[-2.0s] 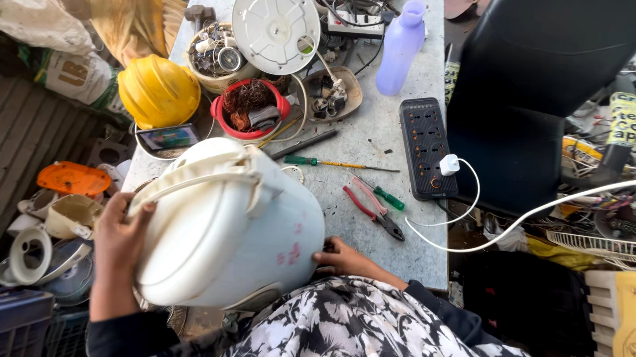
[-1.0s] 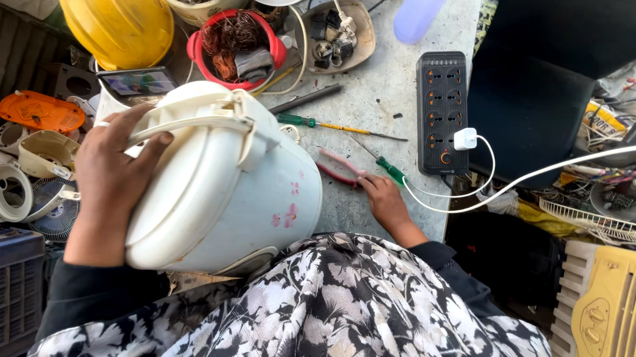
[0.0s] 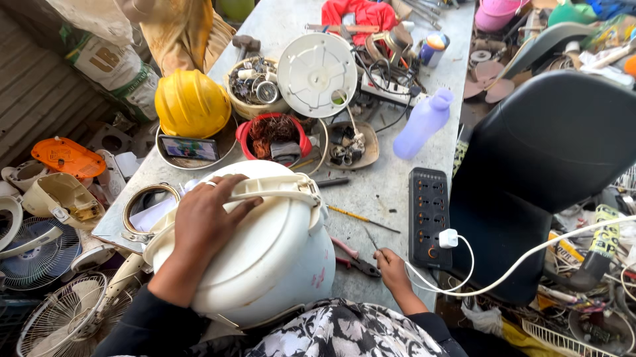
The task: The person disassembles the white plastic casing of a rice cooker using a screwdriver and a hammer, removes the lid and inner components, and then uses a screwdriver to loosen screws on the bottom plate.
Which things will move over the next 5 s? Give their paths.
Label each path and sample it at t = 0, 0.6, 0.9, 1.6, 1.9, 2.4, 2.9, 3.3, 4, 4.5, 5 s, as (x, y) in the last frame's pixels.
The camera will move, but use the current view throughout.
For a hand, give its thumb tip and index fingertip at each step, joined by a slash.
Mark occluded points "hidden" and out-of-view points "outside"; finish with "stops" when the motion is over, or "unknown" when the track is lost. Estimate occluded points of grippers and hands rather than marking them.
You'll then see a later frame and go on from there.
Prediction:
white rice cooker with pink flowers: (250, 243) (275, 241) (279, 242) (284, 247) (267, 226) (246, 233) (248, 237) (256, 228) (265, 242) (224, 233) (204, 214)
large green-handled screwdriver: (378, 251) (354, 239) stops
round metal plate with a hole: (317, 75) (317, 75) (317, 75) (317, 75) (314, 70) (264, 101) (262, 130) (268, 135) (275, 135) stops
left hand: (260, 201)/(243, 179) (282, 219)/(268, 193) (280, 220)/(265, 197) (294, 245)/(275, 219) (289, 249)/(273, 222) (280, 265)/(272, 240) (279, 272)/(277, 248) (301, 246)/(283, 221) (294, 215)/(267, 199) (219, 180)/(203, 164) (208, 158)/(202, 140)
right hand: (374, 253)/(374, 257) (370, 290)/(361, 269) (412, 316)/(391, 296) (474, 106)/(450, 92) (336, 82)/(346, 71) (283, 121)/(272, 113) (288, 169)/(278, 152) (297, 177)/(286, 160) (338, 133)/(334, 124) (326, 117)/(320, 110) (271, 147)/(258, 141)

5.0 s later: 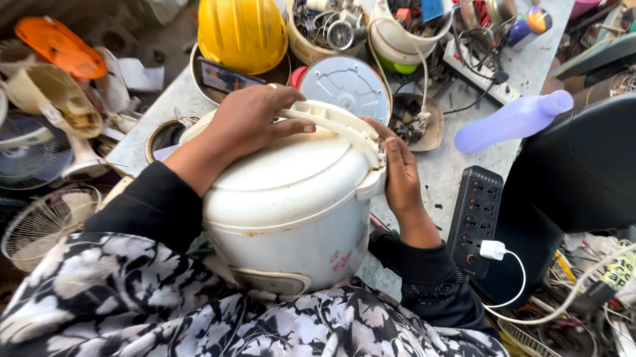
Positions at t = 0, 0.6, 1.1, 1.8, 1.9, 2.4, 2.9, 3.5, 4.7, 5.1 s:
white rice cooker with pink flowers: (290, 196) (286, 184) (287, 182) (290, 187) (291, 192) (307, 216) (299, 233) (309, 230) (300, 253) (267, 232)
left hand: (311, 132)/(299, 102) (316, 134)/(306, 104) (318, 133)/(308, 103) (313, 154)/(306, 116) (311, 168)/(307, 128) (297, 278)/(299, 240) (275, 306)/(287, 298) (310, 285)/(305, 246) (328, 286)/(335, 245) (274, 263)/(266, 219)
right hand: (392, 137)/(368, 121) (403, 143)/(379, 126) (405, 144)/(382, 128) (390, 198)/(383, 158) (389, 217)/(387, 170) (354, 335)/(395, 277) (358, 355)/(398, 338) (357, 337)/(394, 296) (426, 198)/(418, 189) (371, 69)/(388, 48)

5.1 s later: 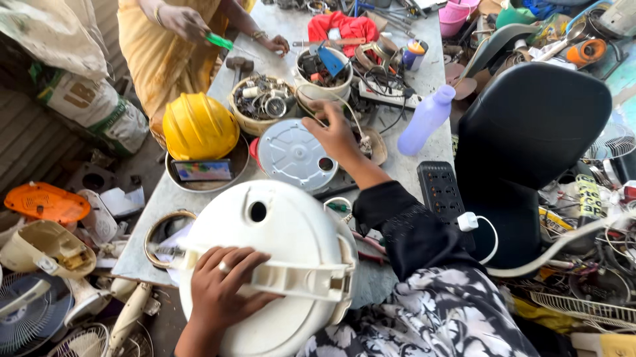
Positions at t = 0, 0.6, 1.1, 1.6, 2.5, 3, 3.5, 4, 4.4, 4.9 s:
white rice cooker with pink flowers: (266, 266) (246, 249) (264, 253) (280, 251) (270, 275) (296, 244) (298, 240) (327, 230) (336, 233) (332, 236)
small green screwdriver: (229, 46) (264, 87) (366, 188) (386, 214) (405, 211) stops
left hand: (281, 290)/(262, 254) (250, 291)/(228, 254) (258, 281)/(237, 246) (273, 283)/(250, 251) (255, 338)/(225, 314) (319, 347)/(298, 332) (321, 283)/(308, 226) (333, 267)/(326, 221) (335, 262)/(328, 228) (328, 261)/(323, 231)
right hand: (305, 123)/(312, 105) (274, 101)/(274, 84) (364, 196)/(368, 188) (389, 222)/(390, 212) (340, 225)/(329, 226) (361, 189)/(345, 186) (364, 189)/(348, 184) (397, 242)/(397, 237) (384, 239)/(382, 233) (393, 254)/(395, 246)

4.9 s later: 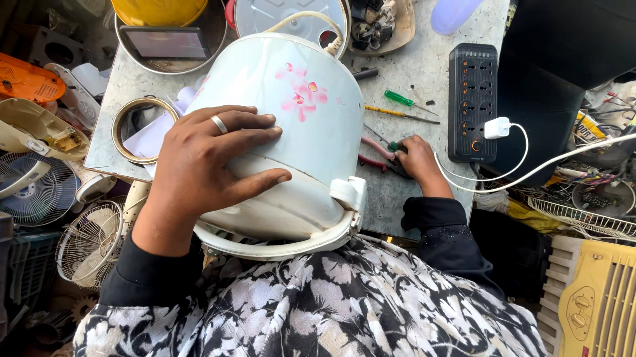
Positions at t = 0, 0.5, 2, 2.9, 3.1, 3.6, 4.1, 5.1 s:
white rice cooker with pink flowers: (278, 144) (277, 142) (270, 154) (265, 158) (265, 158) (252, 146) (274, 133) (274, 133)
large green-handled screwdriver: (392, 146) (445, 149) (422, 166) (314, 167) (304, 174) (310, 185) (335, 220) (331, 213)
claw hammer with dark handle: (366, 73) (366, 73) (366, 73) (366, 73) (366, 73) (366, 73) (366, 73) (357, 49)
left hand: (282, 174)/(275, 134) (302, 158)/(290, 124) (309, 162)/(297, 134) (318, 150)/(334, 124) (299, 170)/(317, 114) (311, 194)/(319, 121) (353, 233)/(366, 183) (341, 216)/(350, 159)
right hand: (397, 153)/(400, 145) (450, 170)/(461, 150) (420, 184)/(428, 149) (378, 148)/(379, 127) (387, 128)/(382, 119) (348, 118)/(326, 117) (341, 100)/(339, 93) (374, 68)/(374, 60)

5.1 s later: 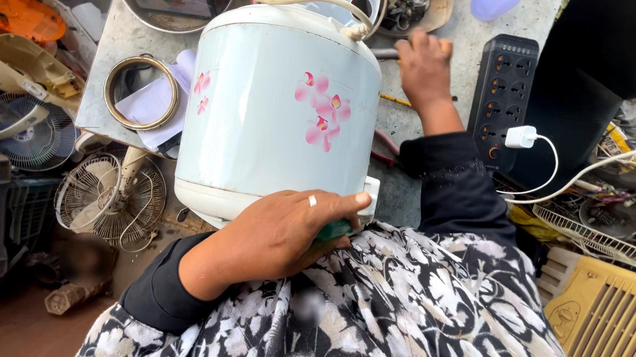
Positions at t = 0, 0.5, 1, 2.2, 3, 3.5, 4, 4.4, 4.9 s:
white rice cooker with pink flowers: (278, 121) (278, 121) (278, 121) (278, 121) (278, 121) (278, 121) (278, 121) (278, 121) (307, 119)
large green-handled screwdriver: (335, 229) (396, 185) (424, 192) (409, 182) (398, 175) (388, 169) (357, 175) (369, 179) (385, 185)
claw hammer with dark handle: (390, 54) (458, 128) (544, 274) outside (558, 342) (558, 310) (439, 218) (424, 189) (422, 193)
left hand: (347, 244)/(367, 191) (391, 240)/(413, 218) (411, 244)/(408, 220) (404, 236)/(398, 212) (395, 228)/(393, 203) (389, 224)/(393, 196) (396, 178)/(381, 188) (393, 197)/(392, 187) (284, 225)/(285, 173)
right hand: (399, 58)/(401, 49) (445, 155)/(448, 146) (481, 263)/(491, 242) outside (506, 355)/(543, 332) (492, 318)/(536, 285) (417, 235)/(437, 210) (415, 216)/(428, 192) (397, 201)/(406, 176)

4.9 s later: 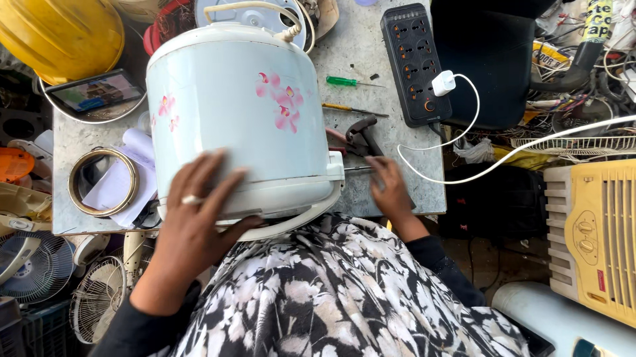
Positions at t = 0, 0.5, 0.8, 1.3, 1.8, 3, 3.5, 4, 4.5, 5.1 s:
white rice cooker with pink flowers: (241, 127) (242, 127) (240, 122) (213, 130) (216, 155) (226, 161) (217, 161) (209, 159) (217, 135) (214, 120)
left hand: (257, 225)/(239, 178) (234, 238)/(229, 221) (240, 231)/(233, 217) (208, 221)/(188, 219) (229, 257)/(210, 255) (234, 170)/(210, 102) (214, 167)/(188, 102) (188, 154)/(162, 96) (212, 163)/(178, 100) (224, 169)/(182, 107)
right hand: (370, 181)/(367, 155) (332, 194)/(339, 150) (335, 181)/(338, 140) (323, 172)/(333, 126) (326, 191)/(333, 139) (343, 200)/(344, 176) (366, 162)/(364, 153) (355, 29)/(352, 20) outside outside

